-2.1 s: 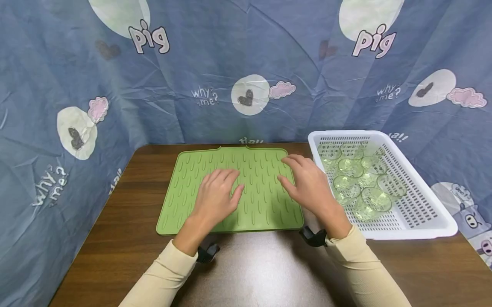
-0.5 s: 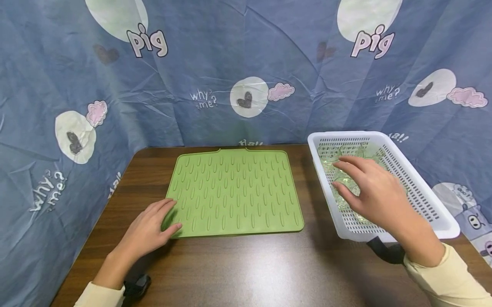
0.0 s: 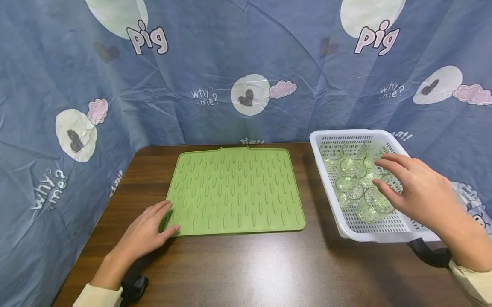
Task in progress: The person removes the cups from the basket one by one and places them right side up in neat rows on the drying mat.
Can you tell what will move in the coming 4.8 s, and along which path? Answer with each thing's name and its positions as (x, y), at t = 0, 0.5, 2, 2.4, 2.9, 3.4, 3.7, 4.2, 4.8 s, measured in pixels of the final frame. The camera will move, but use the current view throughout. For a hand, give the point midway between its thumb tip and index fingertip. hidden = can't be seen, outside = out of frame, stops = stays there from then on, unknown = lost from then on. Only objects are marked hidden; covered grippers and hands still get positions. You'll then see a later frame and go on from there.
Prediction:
right hand: (366, 172) (380, 173) (386, 182) (382, 186) (383, 188) (379, 197) (377, 198) (373, 201) (373, 202)

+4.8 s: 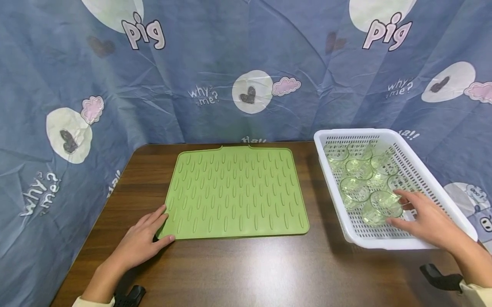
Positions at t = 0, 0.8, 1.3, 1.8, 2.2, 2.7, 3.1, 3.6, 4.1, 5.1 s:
clear green glass cup: (381, 208) (381, 212) (380, 214) (381, 213) (382, 214) (384, 207) (390, 202) (399, 196) (409, 190) (381, 164)
right hand: (380, 206) (372, 207) (371, 208) (371, 208) (370, 209) (374, 202) (383, 197) (391, 192) (398, 183) (364, 162)

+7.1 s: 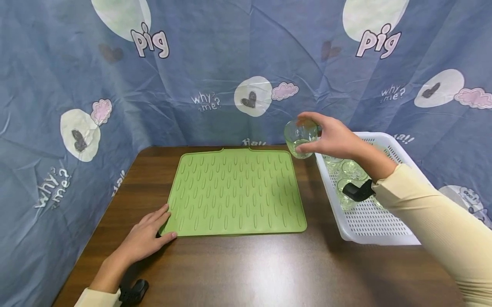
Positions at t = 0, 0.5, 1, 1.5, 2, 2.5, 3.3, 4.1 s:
clear green glass cup: (301, 137) (279, 139) (261, 148) (240, 156) (234, 160) (232, 160) (212, 152) (200, 154)
right hand: (288, 134) (266, 136) (249, 144) (229, 151) (223, 154) (221, 153) (205, 146) (194, 149)

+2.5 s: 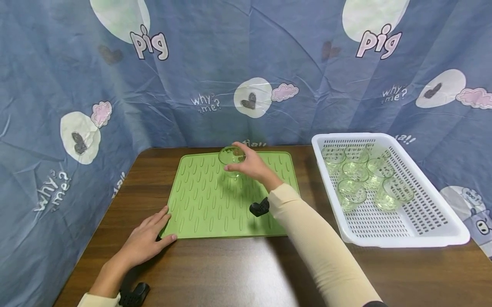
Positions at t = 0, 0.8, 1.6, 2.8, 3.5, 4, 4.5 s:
clear green glass cup: (232, 161) (212, 154) (199, 155) (194, 160) stops
right hand: (221, 154) (205, 148) (194, 151) (190, 155) stops

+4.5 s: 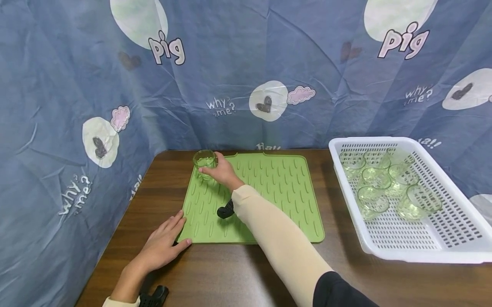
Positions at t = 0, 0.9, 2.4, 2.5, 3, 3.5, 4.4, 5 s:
right hand: (201, 159) (203, 146) (299, 171) (310, 173) (362, 171) (373, 169) (367, 187) (362, 192)

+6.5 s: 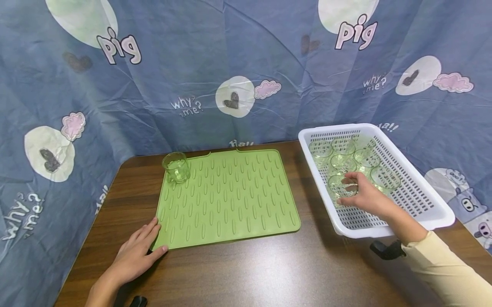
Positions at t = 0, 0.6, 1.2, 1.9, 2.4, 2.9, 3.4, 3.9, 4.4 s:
clear green glass cup: (341, 188) (342, 189) (342, 184) (342, 181) (344, 180) (344, 180) (346, 178) (352, 178) (354, 178)
right hand: (331, 187) (330, 187) (328, 182) (329, 178) (330, 177) (331, 177) (331, 176) (339, 175) (338, 174)

